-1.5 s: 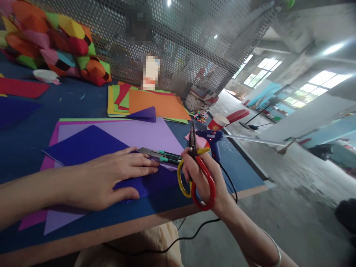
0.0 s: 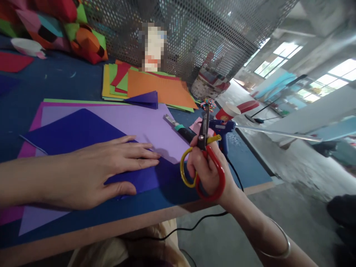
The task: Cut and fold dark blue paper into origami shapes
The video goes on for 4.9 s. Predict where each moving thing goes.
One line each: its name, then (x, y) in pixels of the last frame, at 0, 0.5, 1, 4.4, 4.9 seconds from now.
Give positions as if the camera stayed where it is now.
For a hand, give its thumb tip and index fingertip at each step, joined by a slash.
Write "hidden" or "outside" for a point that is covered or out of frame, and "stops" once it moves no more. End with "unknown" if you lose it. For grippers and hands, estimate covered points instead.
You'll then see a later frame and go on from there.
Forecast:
dark blue paper sheet: (103, 152) (100, 153) (97, 151) (94, 145) (95, 145)
left hand: (139, 185)/(162, 164) (140, 185)/(163, 164) (140, 179)/(162, 165) (133, 165)/(163, 158) (133, 162)/(160, 150)
right hand: (189, 149)/(189, 147) (196, 147)/(196, 147) (193, 146)/(195, 146) unknown

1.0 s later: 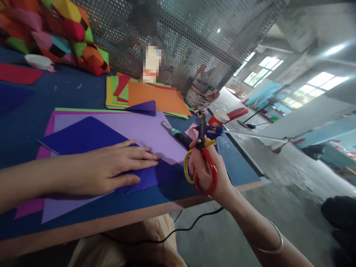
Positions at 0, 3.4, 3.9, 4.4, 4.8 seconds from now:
scissors with red and yellow handles: (201, 157) hidden hidden (205, 160) (204, 170)
dark blue paper sheet: (106, 153) (103, 147) (104, 147) (114, 155) (117, 155)
left hand: (143, 178)/(162, 165) (137, 165)/(163, 159) (136, 162)/(160, 152) (136, 165)/(159, 155) (146, 161)/(154, 144)

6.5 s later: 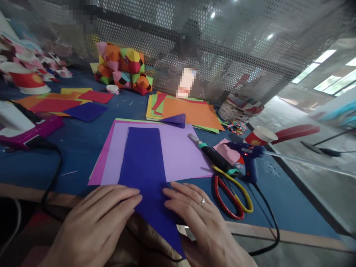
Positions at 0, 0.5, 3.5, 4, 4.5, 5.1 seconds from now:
dark blue paper sheet: (147, 178) (151, 186) (160, 169) stops
left hand: (122, 211)/(144, 203) (123, 217)/(145, 213) unknown
right hand: (178, 221)/(163, 210) (186, 213)/(169, 213) (181, 186)/(189, 172) (176, 187)/(176, 172) (179, 183)/(176, 169) (177, 180)/(178, 170)

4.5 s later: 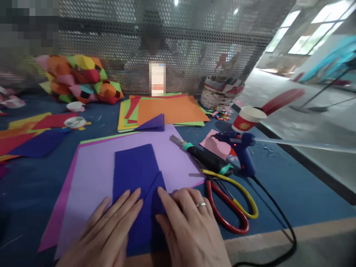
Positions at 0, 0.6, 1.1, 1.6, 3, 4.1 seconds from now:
right hand: (161, 209)/(158, 187) (160, 204)/(161, 187) (162, 204)/(161, 188) (162, 200)/(160, 186) (166, 206)/(156, 189) (160, 207)/(152, 194)

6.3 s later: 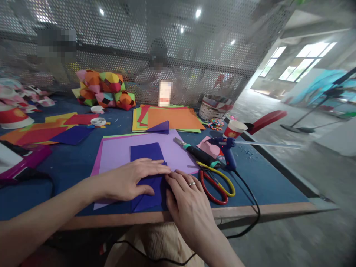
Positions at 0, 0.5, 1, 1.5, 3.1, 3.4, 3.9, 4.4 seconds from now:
scissors with red and yellow handles: (215, 181) (210, 176) (213, 180) (189, 192) (155, 183) (153, 184) (156, 184) (159, 181)
dark blue paper sheet: (150, 177) (151, 176) (151, 176) (150, 177) (148, 169) stops
left hand: (153, 187)/(172, 172) (154, 191)/(170, 178) (155, 193)/(170, 178) (156, 189)/(170, 178) (154, 177)/(164, 176) (153, 177)/(165, 177) unknown
right hand: (172, 187)/(163, 177) (205, 180)/(204, 169) (212, 180)/(207, 166) (175, 184)/(176, 170) (139, 168)/(144, 173) (137, 169)/(142, 173) (140, 167)/(145, 172) (142, 167)/(147, 171)

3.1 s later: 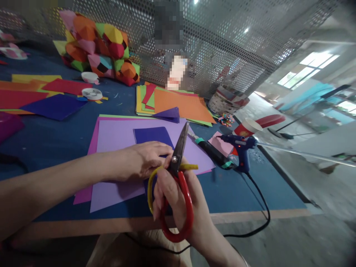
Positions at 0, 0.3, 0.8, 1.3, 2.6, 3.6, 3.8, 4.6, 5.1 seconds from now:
scissors with red and yellow handles: (174, 185) (170, 186) (175, 187) (179, 183) (172, 185) (201, 184) (179, 187) (223, 176) (234, 185)
right hand: (158, 167)/(159, 171) (153, 166)/(155, 170) (159, 165)/(160, 169) (160, 165)/(163, 169) (156, 168)/(159, 171) (184, 162)/(189, 170) (162, 168)/(165, 175) (206, 169)/(211, 168) (228, 178)/(220, 172)

